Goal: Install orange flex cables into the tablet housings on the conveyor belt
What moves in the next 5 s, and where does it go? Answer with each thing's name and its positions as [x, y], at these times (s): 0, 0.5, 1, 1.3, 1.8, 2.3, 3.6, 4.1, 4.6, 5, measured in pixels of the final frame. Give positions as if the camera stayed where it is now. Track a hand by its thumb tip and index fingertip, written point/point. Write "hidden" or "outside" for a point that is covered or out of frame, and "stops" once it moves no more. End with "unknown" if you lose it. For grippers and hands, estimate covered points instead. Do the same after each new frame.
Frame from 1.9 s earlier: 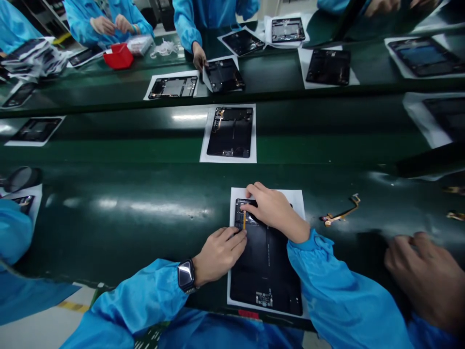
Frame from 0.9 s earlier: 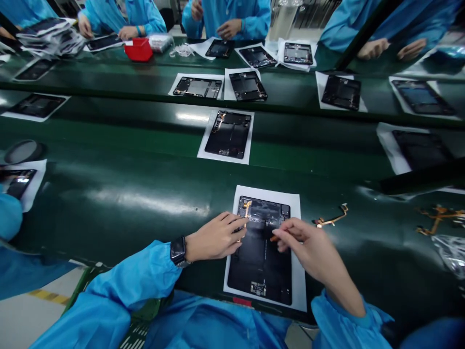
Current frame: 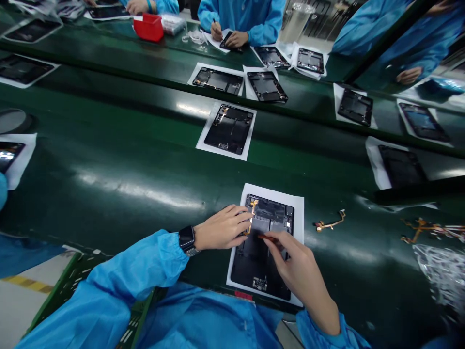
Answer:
black tablet housing on white sheet: [263, 246] [263, 246] [263, 246] [263, 246] [263, 246] [263, 246] [256, 243] [243, 199] [233, 133] [217, 126]
black tablet housing on white sheet: [402, 167] [402, 167] [402, 167] [402, 167] [402, 167] [402, 167] [402, 167] [402, 167] [402, 167] [391, 154]
orange flex cable: [252, 215] [253, 211] [252, 216] [251, 216] [251, 218] [250, 216] [203, 114] stops
orange flex cable: [331, 224] [331, 224] [331, 224] [331, 224] [331, 224] [331, 224] [332, 224] [328, 219] [325, 216] [330, 215]
left hand: [248, 237]/[252, 228] [252, 231]/[253, 223] [243, 241]/[253, 210] [243, 243]/[253, 210] [242, 243]/[252, 210] [243, 244]/[252, 211] [264, 198]/[267, 190] [259, 157]/[257, 156] [308, 122]/[306, 116] [347, 185]/[345, 180]
right hand: [270, 241]/[264, 237] [267, 240]/[263, 235] [252, 235]/[250, 237] [252, 235]/[248, 235] [250, 237]/[248, 236] [253, 234]/[252, 237] [318, 229]/[316, 232] unknown

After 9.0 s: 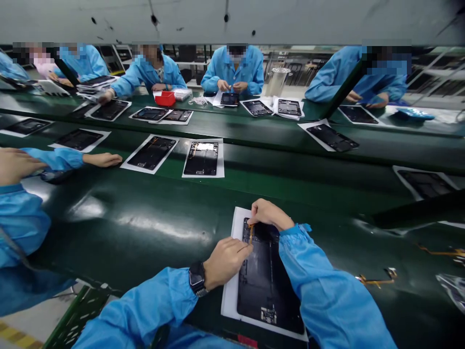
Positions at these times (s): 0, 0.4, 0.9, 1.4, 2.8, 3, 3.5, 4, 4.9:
left hand: [247, 252]/[252, 250] [246, 253]/[254, 250] [249, 255]/[254, 252] [250, 259]/[253, 256] [249, 267]/[253, 258] [248, 270]/[253, 261] [240, 250]/[248, 244] [240, 249]/[245, 246] [242, 273]/[249, 239]
right hand: [250, 224]/[255, 219] [249, 229]/[254, 219] [250, 225]/[257, 219] [252, 226]/[258, 220] [269, 223]/[263, 229] [269, 234]/[270, 239] [256, 260]/[251, 262] [253, 261]/[246, 260] [252, 264]/[246, 261]

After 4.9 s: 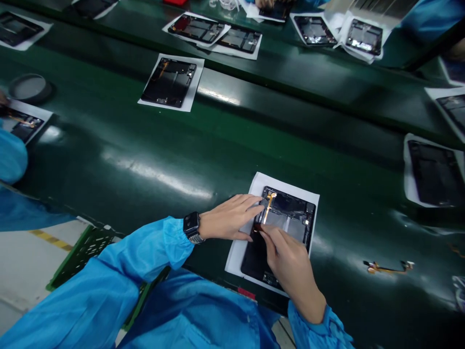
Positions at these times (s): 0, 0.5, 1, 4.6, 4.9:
black tablet housing on white sheet: [436, 174] [436, 174] [436, 174] [290, 255] [287, 255]
orange flex cable: [267, 209] [269, 211] [267, 210] [229, 87] [229, 87]
orange flex cable: [389, 269] [389, 269] [389, 269] [372, 343] [289, 238]
left hand: [251, 239]/[268, 209] [252, 241]/[269, 209] [251, 240]/[267, 210] [296, 304]/[303, 276] [282, 264]/[299, 248]
right hand: [267, 234]/[260, 230] [269, 231]/[263, 231] [265, 232]/[259, 231] outside [325, 241]/[317, 241]

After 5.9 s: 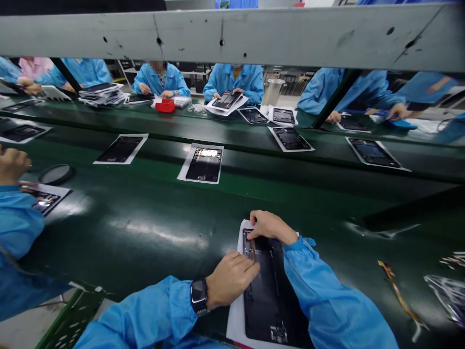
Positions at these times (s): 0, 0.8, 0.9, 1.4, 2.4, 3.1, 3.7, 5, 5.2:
left hand: [255, 269]/[258, 267] [254, 271]/[256, 269] [254, 272]/[256, 270] [253, 274]/[255, 271] [260, 285]/[257, 270] [249, 280]/[253, 273] [246, 276]/[253, 264] [244, 284]/[253, 252] [244, 284]/[252, 253]
right hand: [250, 236]/[253, 225] [251, 234]/[253, 227] [251, 235]/[253, 227] [250, 234]/[253, 225] [251, 233]/[253, 225] [279, 263]/[279, 264] [257, 273]/[252, 277] [251, 276]/[247, 276] [251, 276]/[248, 278]

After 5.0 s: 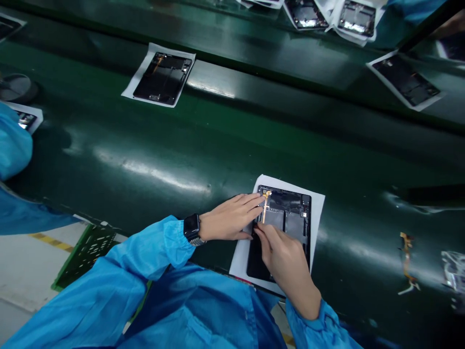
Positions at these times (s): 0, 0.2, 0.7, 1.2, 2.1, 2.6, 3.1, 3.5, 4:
black tablet housing on white sheet: [279, 237] [279, 237] [279, 237] [279, 237] [287, 242] [274, 227] [266, 102] [273, 104] [266, 100]
left hand: [250, 236]/[267, 210] [251, 237]/[266, 211] [250, 238]/[266, 212] [248, 245]/[263, 229] [268, 207]/[272, 195] [273, 167]/[267, 170] [286, 49]/[280, 55] [281, 103]/[273, 97] [255, 138]/[251, 135]
right hand: [262, 233]/[256, 232] [262, 233]/[257, 234] [262, 232]/[258, 232] [307, 231]/[306, 226] [355, 187]/[342, 185] [328, 193]/[322, 202] [393, 237]/[397, 237] [396, 274]/[395, 282] outside/[464, 302]

